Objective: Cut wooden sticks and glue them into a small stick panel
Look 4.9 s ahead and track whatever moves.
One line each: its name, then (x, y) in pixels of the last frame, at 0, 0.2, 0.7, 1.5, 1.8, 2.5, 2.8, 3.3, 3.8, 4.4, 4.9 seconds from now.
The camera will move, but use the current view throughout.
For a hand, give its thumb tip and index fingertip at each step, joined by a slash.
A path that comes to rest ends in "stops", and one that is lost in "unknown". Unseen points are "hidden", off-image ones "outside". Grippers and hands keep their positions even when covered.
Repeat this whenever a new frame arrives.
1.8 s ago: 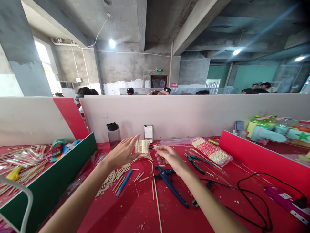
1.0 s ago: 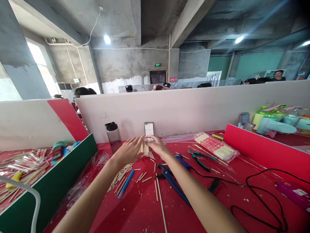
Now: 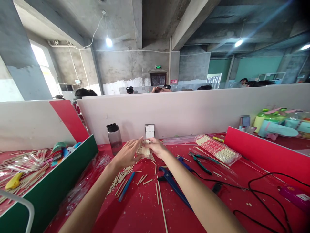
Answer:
long wooden stick: (162, 206) (162, 206) (162, 206) (162, 206) (162, 206) (162, 206) (162, 206) (165, 211) (144, 170) (149, 157) (146, 152)
left hand: (144, 155)/(144, 137) (143, 155)/(143, 138) (144, 156)/(143, 138) (148, 156)/(145, 137) (147, 156)/(145, 138) (146, 156)/(149, 145) (158, 199)/(171, 208) (165, 210)/(169, 214) (142, 163)/(141, 160) (151, 180)/(150, 158) (147, 176)/(148, 160)
right hand: (141, 143)/(142, 141) (142, 142)/(142, 141) (142, 142)/(141, 141) (141, 145)/(141, 141) (140, 145)/(141, 141) (152, 144)/(154, 140) (164, 160)/(164, 159) (167, 165)/(167, 167) (148, 185)/(148, 187) (148, 171)/(147, 171) (149, 168)/(147, 166)

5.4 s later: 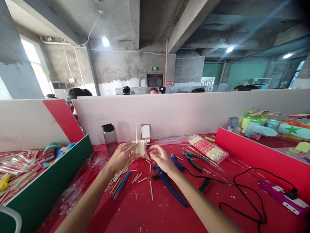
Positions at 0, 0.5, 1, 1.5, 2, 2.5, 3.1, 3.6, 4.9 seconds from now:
long wooden stick: (136, 138) (136, 137) (137, 138) (137, 139) (137, 138) (138, 139) (137, 139) (137, 139) (146, 203)
left hand: (138, 156)/(140, 144) (138, 156)/(140, 145) (138, 155)/(138, 148) (138, 156)/(139, 150) (138, 156)/(139, 150) (138, 155)/(140, 150) (138, 155)/(139, 151) (138, 156)/(139, 151) (145, 158)/(142, 153)
right hand: (150, 154)/(150, 150) (139, 143)/(137, 140) (141, 143)/(138, 141) (141, 143)/(138, 141) (141, 143)/(138, 142) (152, 157)/(151, 157) (150, 191)/(149, 181) (153, 195)/(145, 183) (143, 150)/(145, 149)

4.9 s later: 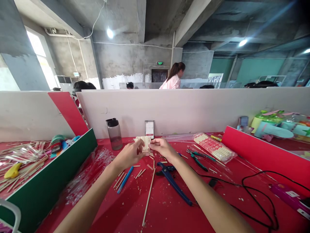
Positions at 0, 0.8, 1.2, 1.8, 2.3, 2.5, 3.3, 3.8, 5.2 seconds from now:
long wooden stick: (149, 197) (149, 197) (149, 197) (149, 197) (149, 197) (149, 197) (149, 197) (145, 199) (156, 154)
short wooden stick: (155, 187) (155, 187) (155, 187) (156, 186) (156, 185) (155, 186) (139, 163) (139, 170) (153, 174)
left hand: (149, 154)/(146, 148) (145, 152)/(143, 135) (144, 151)/(144, 134) (146, 151)/(145, 135) (146, 150)/(145, 135) (145, 151)/(144, 135) (139, 169)/(141, 151) (139, 177)/(141, 157) (156, 180)/(153, 159)
right hand: (147, 145)/(149, 145) (148, 143)/(149, 140) (159, 181)/(158, 175) (164, 194)/(160, 188) (162, 184)/(158, 181) (160, 184)/(155, 185) (149, 177)/(143, 173) (149, 198)/(142, 204) (154, 160)/(160, 151)

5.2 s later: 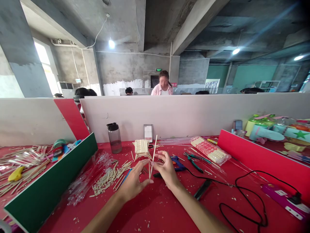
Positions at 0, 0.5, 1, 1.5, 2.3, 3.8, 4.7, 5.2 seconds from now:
left hand: (153, 180)/(151, 161) (151, 181)/(152, 162) (151, 182)/(153, 162) (153, 172)/(151, 174) (152, 170)/(150, 171) (151, 174)/(147, 177) stops
right hand: (151, 161)/(158, 154) (147, 169)/(146, 167) (149, 168)/(148, 167) (150, 165)/(150, 162) (150, 164)/(151, 164) (180, 161)/(181, 157) (179, 157)/(181, 154) (180, 156)/(182, 155)

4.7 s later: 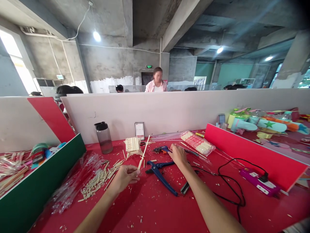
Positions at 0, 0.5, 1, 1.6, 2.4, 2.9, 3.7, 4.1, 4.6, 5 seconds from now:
long wooden stick: (144, 153) (144, 154) (142, 153) (137, 153) (140, 153) stops
blue long-handled cutter: (159, 174) (159, 174) (159, 174) (158, 166) (152, 165) (151, 167) stops
left hand: (144, 171)/(140, 175) (144, 172)/(140, 175) (141, 170)/(137, 174) (136, 167)/(134, 171) (139, 170)/(136, 174) stops
right hand: (170, 152)/(171, 150) (171, 152)/(172, 150) (163, 170)/(164, 160) (159, 170)/(157, 164) (152, 167)/(149, 167) (151, 169)/(149, 170) (150, 168)/(149, 171) stops

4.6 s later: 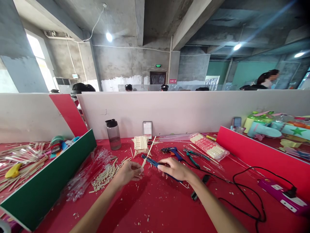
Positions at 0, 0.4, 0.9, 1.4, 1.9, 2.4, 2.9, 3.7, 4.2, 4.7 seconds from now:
long wooden stick: (149, 153) (148, 154) (147, 154) (148, 155) (148, 157) (151, 158) (146, 156) (144, 153) (140, 154) hidden
blue long-handled cutter: (159, 166) (158, 166) (157, 166) (157, 168) (157, 168) (160, 168) (155, 173) (154, 172) (164, 164) (166, 171)
left hand: (147, 169)/(143, 173) (147, 168)/(143, 173) (147, 169)/(142, 173) (146, 172)/(141, 176) (141, 173)/(136, 178) (141, 167)/(145, 157) (144, 175)/(149, 165) (143, 173)/(146, 163) (135, 172)/(140, 165) (137, 177)/(144, 174)
right hand: (158, 166)/(158, 171) (157, 167)/(158, 172) (156, 167)/(157, 171) (154, 167)/(160, 175) (155, 166)/(161, 174) (162, 170)/(163, 171) (154, 175)/(159, 177) (154, 173)/(160, 175) (162, 167)/(168, 163) (159, 170)/(158, 163)

